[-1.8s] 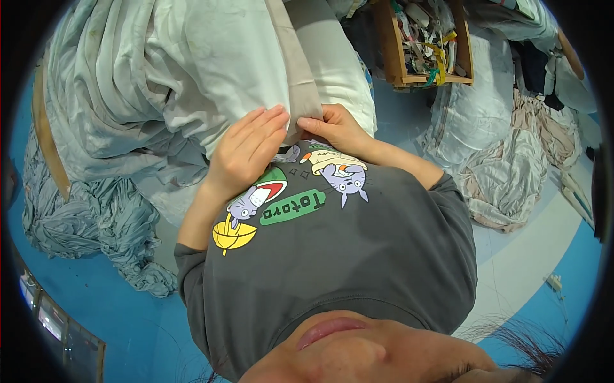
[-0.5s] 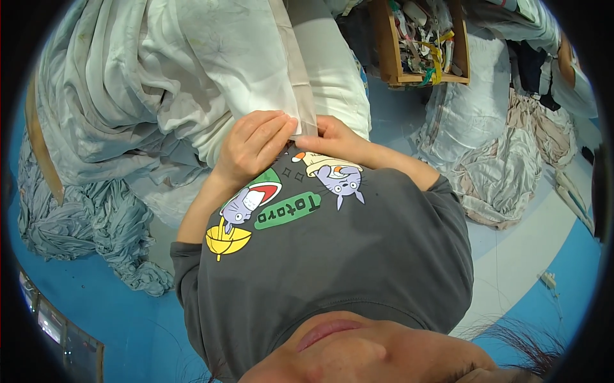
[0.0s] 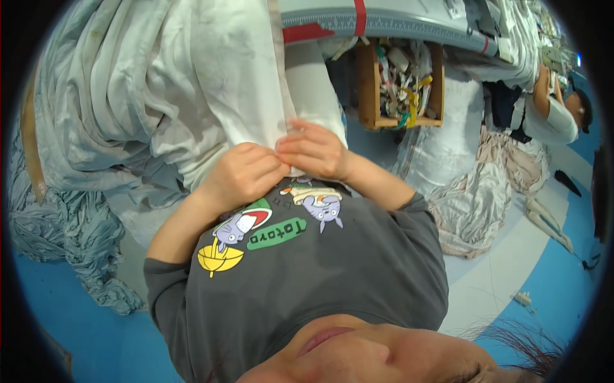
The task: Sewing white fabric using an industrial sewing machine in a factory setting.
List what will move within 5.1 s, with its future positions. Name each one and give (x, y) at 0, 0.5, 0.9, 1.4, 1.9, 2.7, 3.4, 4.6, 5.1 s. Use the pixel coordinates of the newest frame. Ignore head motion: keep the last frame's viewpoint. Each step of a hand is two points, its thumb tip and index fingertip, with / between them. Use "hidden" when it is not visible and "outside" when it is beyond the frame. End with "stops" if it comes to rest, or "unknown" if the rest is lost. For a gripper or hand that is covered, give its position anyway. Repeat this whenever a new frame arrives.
white fabric sheet with beige underside: (242, 81) (239, 30) outside outside outside outside outside outside outside
left hand: (269, 165)/(277, 157) outside unknown
right hand: (290, 158)/(283, 154) (289, 131)/(280, 126) (287, 96)/(279, 90) (275, 42)/(261, 38) (279, 19)/(267, 15) (281, 16)/(270, 9) (288, 22)/(291, 10) (273, 24)/(261, 7) (275, 4)/outside

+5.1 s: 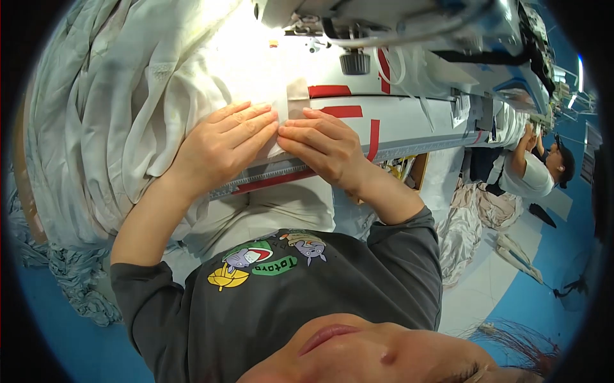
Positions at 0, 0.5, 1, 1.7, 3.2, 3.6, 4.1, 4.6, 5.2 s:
white fabric sheet with beige underside: (206, 81) (175, 70) (162, 50) (138, 45) (174, 173) (181, 170) (201, 173) (167, 167) (186, 162)
left hand: (259, 140)/(271, 122) (248, 132)/(264, 110) (240, 109)/(261, 85) (232, 77)/(249, 57) (87, 195)/(64, 171) (76, 149)/(60, 131) (175, 159)/(172, 134) (256, 220)/(245, 225) (270, 233)/(269, 233)
right hand: (293, 149)/(282, 138) (293, 126)/(278, 112) (292, 102)/(278, 88) (293, 85)/(279, 68) (210, 262)/(212, 235) (271, 255)/(269, 236) (261, 246)/(254, 228) (269, 204)/(260, 197) (269, 241)/(263, 236)

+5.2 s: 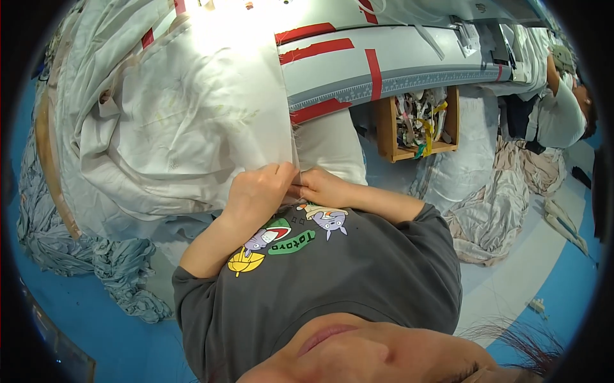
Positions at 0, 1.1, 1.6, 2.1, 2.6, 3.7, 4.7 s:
white fabric sheet with beige underside: (201, 120) (208, 95) (208, 75) (197, 75) (197, 75) (233, 74) (227, 91)
white ribbon strip: hidden outside (429, 27) (376, 24) (347, 105) hidden hidden
left hand: (287, 177)/(285, 176) (302, 151)/(299, 142) (326, 109)/(332, 95) (367, 74)/(389, 51) (337, 109)/(345, 98) (240, 29)/(250, 14) (235, 40)/(249, 22)
right hand: (292, 190)/(287, 188) outside (431, 31)/(437, 25) (388, 46)/(393, 31) outside (304, 37)/(302, 6) (282, 35)/(266, 23)

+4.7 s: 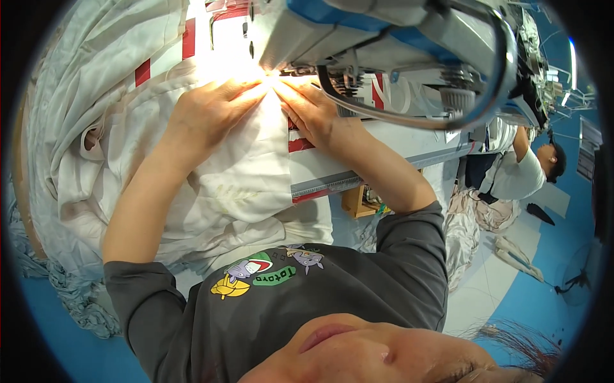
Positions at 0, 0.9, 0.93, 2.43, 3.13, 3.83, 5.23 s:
white fabric sheet with beige underside: (225, 168) (223, 170) (224, 172) (197, 183) (232, 147) (210, 127) (196, 218)
left hand: (242, 107)/(263, 90) (233, 98)/(241, 84) (231, 108)/(240, 90) (286, 256)/(274, 257) (230, 11)/(222, 4) outside (108, 168)/(96, 154)
right hand: (287, 104)/(275, 87) (323, 120)/(336, 98) (313, 161)/(321, 138) (280, 270)/(277, 260) (286, 227)/(277, 226) (274, 204)/(263, 204) (250, 283)/(247, 273)

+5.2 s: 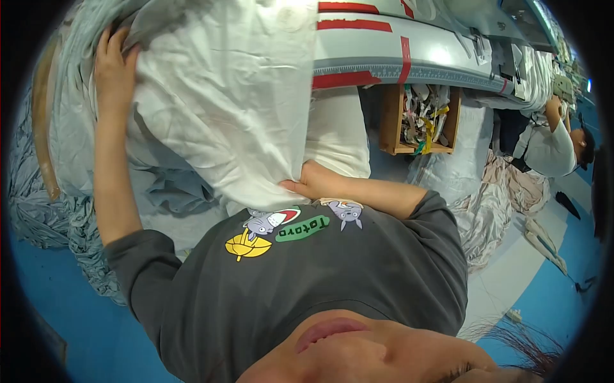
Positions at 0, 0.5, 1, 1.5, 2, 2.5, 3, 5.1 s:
white fabric sheet with beige underside: (230, 96) (229, 76) (233, 70) (256, 35) (275, 18) (270, 7) outside (200, 144)
left hand: (151, 40)/(142, 27) (297, 142)/(293, 137) (317, 157)/(308, 156) (326, 85)/(321, 84) outside outside unknown
right hand: (282, 184)/(280, 177) (295, 130)/(290, 124) (305, 175)/(305, 173) (329, 121)/(319, 114) (324, 103)/(314, 101) (332, 57)/(319, 57) (324, 21)/(320, 25) (158, 105)/(146, 106)

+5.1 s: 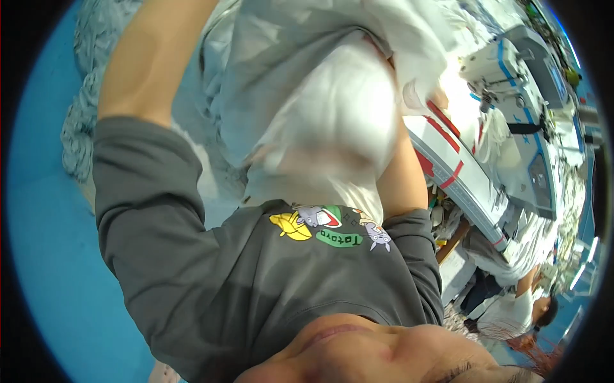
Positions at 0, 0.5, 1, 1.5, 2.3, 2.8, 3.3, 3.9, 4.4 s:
white fabric sheet with beige underside: (321, 101) (341, 54) (352, 43) (351, 47) (393, 39) (392, 42) (256, 53) (251, 108) (303, 83)
right hand: (336, 55)/(320, 48) (377, 56)/(398, 34) (388, 56)/(388, 54) (343, 61)/(342, 47) (413, 97)/(417, 90) (401, 98)/(409, 91) (402, 142)/(400, 134) (346, 203)/(344, 193) (328, 171)/(326, 159)

